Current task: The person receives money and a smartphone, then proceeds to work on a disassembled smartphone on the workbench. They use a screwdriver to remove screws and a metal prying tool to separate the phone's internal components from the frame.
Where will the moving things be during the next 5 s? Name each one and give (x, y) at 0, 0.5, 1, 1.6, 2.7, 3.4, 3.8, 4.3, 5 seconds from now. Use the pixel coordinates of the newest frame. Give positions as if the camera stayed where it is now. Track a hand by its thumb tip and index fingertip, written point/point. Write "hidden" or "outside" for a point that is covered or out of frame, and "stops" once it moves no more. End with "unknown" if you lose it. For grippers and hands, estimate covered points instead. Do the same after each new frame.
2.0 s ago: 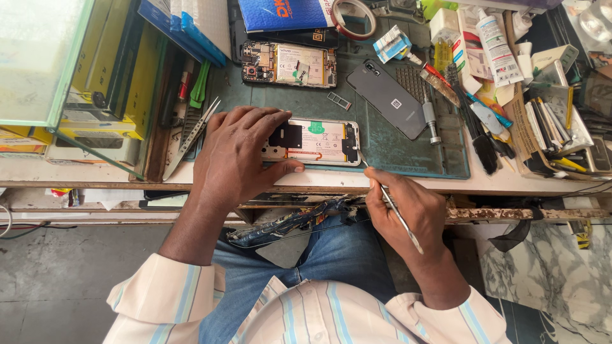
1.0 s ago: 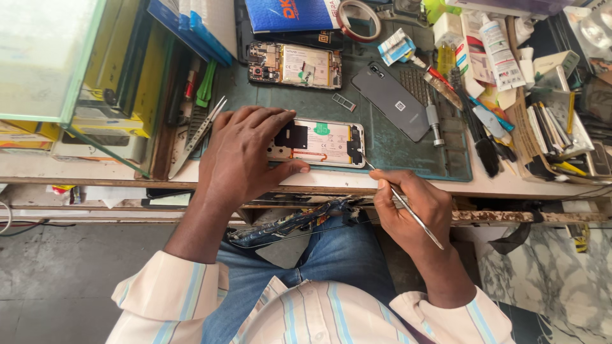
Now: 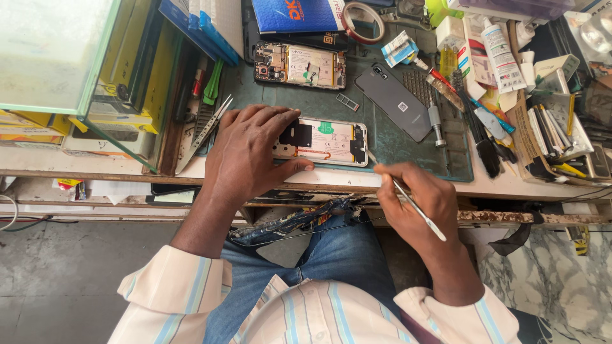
metal prying tool: (407, 196) (404, 196) (406, 199) (405, 197) (400, 191) (394, 179) (396, 184) (393, 177) (398, 178)
right hand: (386, 178)/(384, 171) (386, 177)/(384, 167) (387, 177)/(384, 168) (385, 178)/(386, 173) (381, 169)/(381, 162) (379, 168)/(382, 155) stops

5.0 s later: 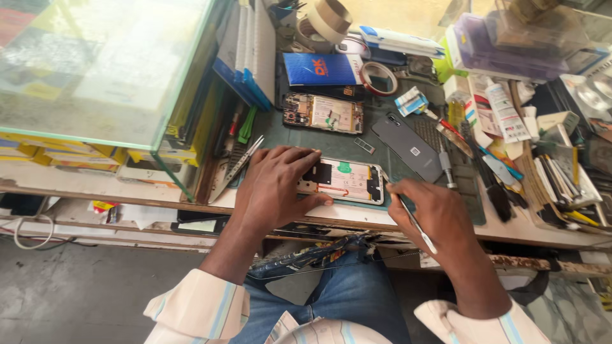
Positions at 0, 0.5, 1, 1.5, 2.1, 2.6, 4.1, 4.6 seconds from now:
metal prying tool: (408, 212) (411, 216) (411, 217) (425, 206) (414, 197) (424, 199) (421, 156) (417, 160)
right hand: (391, 201)/(393, 189) (392, 206)/(392, 192) (392, 205)/(392, 192) (404, 187)/(401, 173) (403, 182)/(396, 180) (401, 179)/(399, 163) (410, 168)/(403, 167) (399, 168)/(398, 165)

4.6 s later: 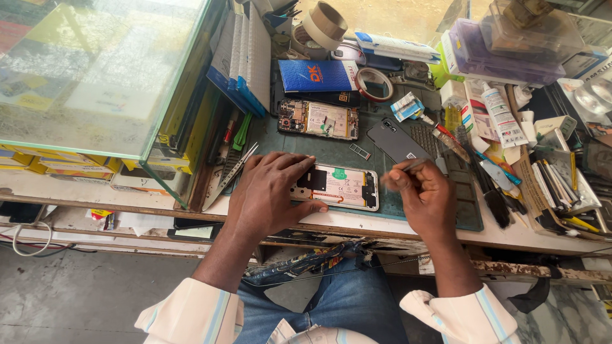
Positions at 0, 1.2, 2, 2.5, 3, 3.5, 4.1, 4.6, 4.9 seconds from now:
metal prying tool: (413, 165) (422, 157) (413, 161) (415, 162) (410, 162) (415, 167) (417, 269) (420, 204) (372, 209)
left hand: (323, 212)/(310, 157) (323, 211)/(311, 156) (323, 211)/(311, 156) (324, 212)/(311, 157) (324, 213)/(311, 158) (325, 211)/(313, 156) (354, 291)/(335, 296) (291, 213)/(258, 209) (298, 214)/(273, 181)
right hand: (395, 174)/(395, 170) (394, 175)/(392, 174) (393, 174)/(391, 173) (394, 175)/(391, 174) (392, 173)/(392, 172) (403, 173)/(400, 174) (380, 283)/(378, 272) (377, 207)/(379, 198) (326, 207)/(329, 195)

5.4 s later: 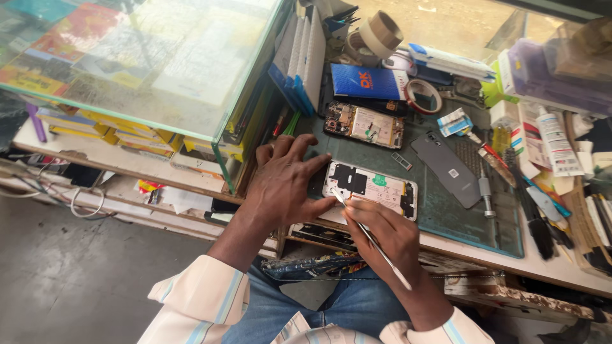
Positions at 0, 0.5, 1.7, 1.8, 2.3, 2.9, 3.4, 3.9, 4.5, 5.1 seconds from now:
metal prying tool: (372, 240) (428, 250) (382, 249) (379, 246) (383, 248) (389, 248) (380, 236) (381, 231) (400, 258) (392, 229)
left hand: (334, 205)/(325, 157) (363, 214)/(350, 167) (354, 216)/(354, 166) (356, 214)/(356, 164) (356, 216)/(355, 165) (356, 217)/(356, 165) (355, 217)/(355, 167) (357, 219)/(356, 166) (352, 219)/(352, 203) (357, 219)/(344, 167)
right hand: (347, 216)/(353, 212) (400, 224)/(409, 217) (364, 226)/(368, 218) (362, 223)/(366, 217) (364, 221)/(367, 215) (365, 222)/(367, 216) (363, 216)/(367, 210) (364, 212)/(366, 203) (371, 235)/(375, 231) (371, 208)/(373, 200)

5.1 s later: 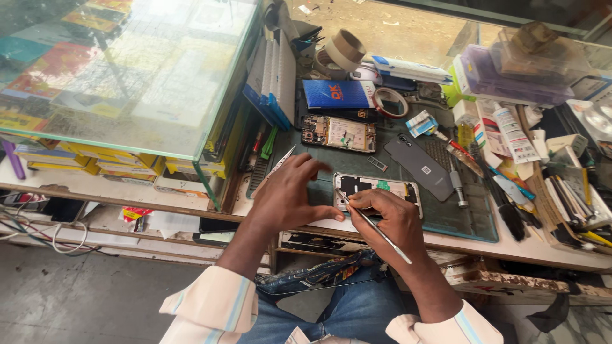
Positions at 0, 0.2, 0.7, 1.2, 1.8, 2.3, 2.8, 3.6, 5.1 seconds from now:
metal prying tool: (374, 226) (367, 225) (365, 223) (361, 218) (364, 214) (361, 211) (360, 210) (356, 220) (355, 219)
right hand: (352, 209)/(354, 202) (346, 207)/(350, 202) (343, 205)/(348, 197) (341, 206)/(345, 195) (344, 200)/(345, 192) (345, 196)/(345, 189) (342, 195)/(346, 190) (337, 201)/(343, 194) (337, 199)/(341, 193)

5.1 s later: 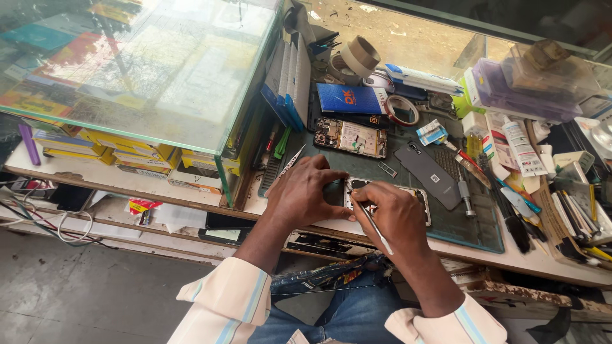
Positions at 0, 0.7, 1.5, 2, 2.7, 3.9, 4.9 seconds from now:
metal prying tool: (369, 220) (414, 282) (445, 306) (480, 301) (514, 306) hidden hidden
silver precision screwdriver: (465, 193) (465, 193) (465, 193) (465, 193) (465, 193) (478, 199) (457, 188)
left hand: (351, 220)/(345, 173) (350, 172)/(344, 167) (394, 286)/(387, 275) (354, 199)/(349, 196) (347, 171)/(338, 176) (365, 207)/(354, 162) (362, 202)/(350, 157)
right hand: (352, 199)/(356, 193) (386, 260)/(392, 256) (410, 295)/(415, 292) (451, 286)/(453, 281) (475, 282)/(482, 279) (469, 191)/(462, 180) (442, 199)/(472, 168)

